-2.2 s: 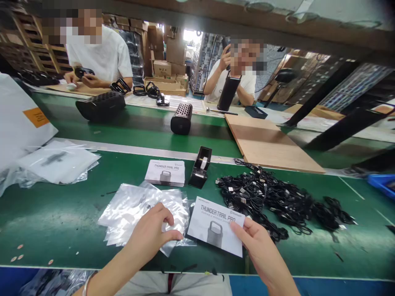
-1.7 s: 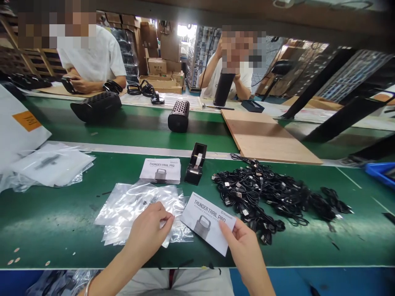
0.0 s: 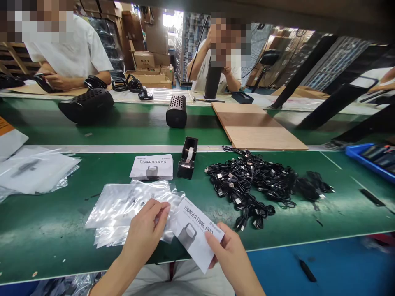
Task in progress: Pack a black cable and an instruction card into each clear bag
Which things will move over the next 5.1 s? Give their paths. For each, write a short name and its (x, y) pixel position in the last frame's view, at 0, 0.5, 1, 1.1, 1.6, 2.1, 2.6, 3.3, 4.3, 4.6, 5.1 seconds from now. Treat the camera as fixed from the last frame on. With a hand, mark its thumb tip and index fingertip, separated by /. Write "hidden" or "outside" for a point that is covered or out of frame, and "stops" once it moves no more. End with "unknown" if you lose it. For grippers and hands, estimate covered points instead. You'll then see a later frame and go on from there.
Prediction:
white instruction card: (195, 233) (189, 234) (153, 212) (146, 215) (146, 211) (145, 212) (131, 211) (135, 224) (155, 209) stops
clear plastic bag: (139, 210) (140, 211) (144, 209) (143, 211) (144, 208) (145, 209) (131, 211) (133, 233) (154, 216) stops
coiled black cable: hidden hidden hidden hidden (216, 215) (189, 208) (141, 209) (134, 238) (158, 217) stops
left hand: (168, 210)/(169, 213) (171, 219)/(173, 222) (171, 220)/(171, 220) (172, 219)/(169, 220) (170, 215)/(168, 220) (165, 211)/(163, 217) (150, 202)/(149, 207) (128, 224)/(151, 186) (126, 177)/(146, 174) (157, 196)/(157, 193) (155, 194)/(161, 194)
right hand: (205, 231)/(212, 243) (203, 232)/(201, 240) (170, 212)/(169, 214) (185, 217)/(178, 211) (220, 219)/(210, 215) (201, 205)/(201, 205) (155, 207)/(153, 221) (126, 235)/(136, 228) (177, 186)/(164, 186) (182, 176)/(179, 162) (188, 167)/(192, 165)

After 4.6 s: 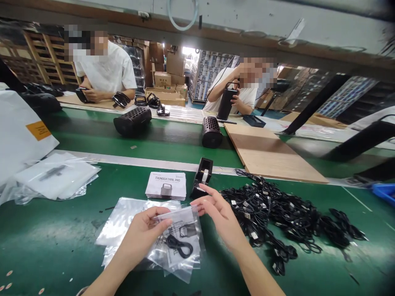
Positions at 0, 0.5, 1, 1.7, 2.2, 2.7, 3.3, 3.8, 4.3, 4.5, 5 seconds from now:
white instruction card: (176, 235) (174, 235) (166, 236) (171, 232) (166, 235) (170, 235) (163, 226) stops
clear plastic bag: (175, 243) (174, 243) (167, 243) (170, 241) (167, 246) (169, 244) (164, 237) (163, 234) stops
coiled black cable: (178, 245) (176, 243) (166, 247) (170, 245) (168, 256) (166, 251) (161, 243) (159, 242) (158, 243) (157, 244) (160, 246)
left hand: (174, 220)/(172, 215) (174, 218)/(178, 217) (165, 221)/(169, 220) (168, 220)/(170, 223) (165, 229)/(165, 236) (161, 239)/(167, 235) (158, 229)/(158, 227) (158, 222)/(158, 220) (157, 223)/(157, 222) (156, 224)/(157, 222) (159, 225)/(160, 226)
right hand: (201, 201)/(198, 185) (206, 192)/(208, 188) (208, 185)/(209, 190) (187, 224)/(189, 237) (169, 225)/(179, 244) (186, 225)/(171, 241) (169, 224)/(179, 214) (169, 235)/(169, 227) (162, 245)/(165, 243) (169, 242)/(175, 240) (168, 242)/(175, 236)

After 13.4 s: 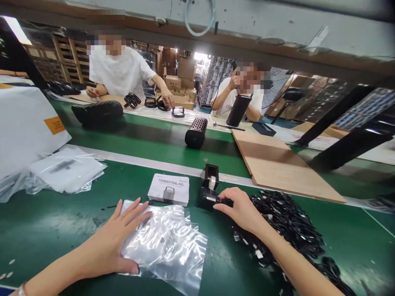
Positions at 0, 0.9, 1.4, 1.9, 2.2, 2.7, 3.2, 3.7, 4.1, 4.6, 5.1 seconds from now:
white instruction card: hidden hidden hidden hidden hidden hidden (169, 187) (167, 187) (140, 217) (180, 239) (218, 260)
stack of clear plastic bags: (162, 240) (162, 239) (154, 243) (154, 245) (152, 240) (156, 236) (157, 235) (157, 232) (149, 233) stops
left hand: (134, 263)/(152, 214) outside/(152, 217) (132, 271)/(158, 215) (126, 274)/(160, 213) (126, 280)/(152, 217) (129, 266)/(162, 212) (137, 243)/(160, 208) (150, 268)/(159, 226) (131, 208)/(147, 204) (169, 225)/(169, 232) (172, 230)/(168, 239)
right hand: (215, 205)/(219, 202) (163, 262)/(160, 248) (151, 276)/(161, 209) (165, 277)/(157, 223) (167, 280)/(152, 221) (170, 271)/(158, 217) (163, 253)/(162, 221) (172, 199)/(174, 199) (154, 229)/(149, 215) unknown

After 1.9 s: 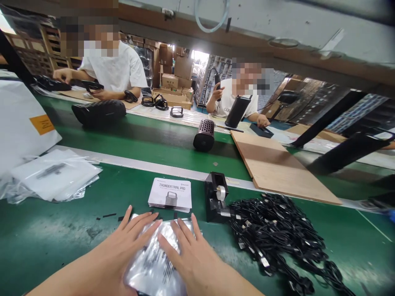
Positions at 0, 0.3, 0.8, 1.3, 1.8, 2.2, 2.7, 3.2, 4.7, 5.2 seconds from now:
white instruction card: hidden hidden hidden (171, 192) (168, 193) (142, 229) (185, 251) (225, 271) (177, 254) hidden
stack of clear plastic bags: (157, 259) (155, 254) (159, 249) (161, 248) (159, 243) (152, 247) stops
left hand: (126, 292)/(163, 222) outside/(154, 226) (129, 282)/(164, 221) (137, 255)/(163, 216) (152, 283)/(161, 235) (132, 220)/(148, 213) (173, 236)/(173, 243) (176, 240)/(171, 249) (184, 261)/(183, 269) unknown
right hand: (170, 294)/(160, 233) outside/(155, 233) (176, 288)/(161, 227) (168, 268)/(166, 231) (174, 205)/(176, 205) (158, 243)/(152, 227) unknown

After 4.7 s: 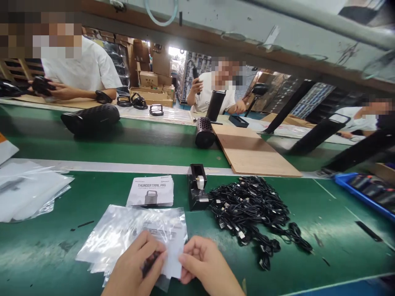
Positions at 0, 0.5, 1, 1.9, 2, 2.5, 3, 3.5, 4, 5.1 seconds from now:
white instruction card: (157, 247) hidden hidden (139, 238) (139, 237) (137, 238) (136, 237) (126, 244) (122, 239) (156, 232)
clear plastic bag: (139, 237) hidden hidden (139, 236) (139, 236) (139, 238) (138, 236) (126, 250) (118, 253) (156, 240)
coiled black cable: hidden hidden (251, 195) (273, 202) (277, 202) (290, 193) (174, 238) (115, 245) (117, 265) (157, 239)
right hand: (175, 257)/(181, 259) (219, 222)/(208, 216) (246, 197)/(244, 193) (261, 197)/(261, 194) (264, 196)/(263, 191) (301, 195)/(287, 187) (179, 239)/(176, 239) (128, 251)/(132, 247) (110, 229)/(123, 224) (200, 194)/(193, 191)

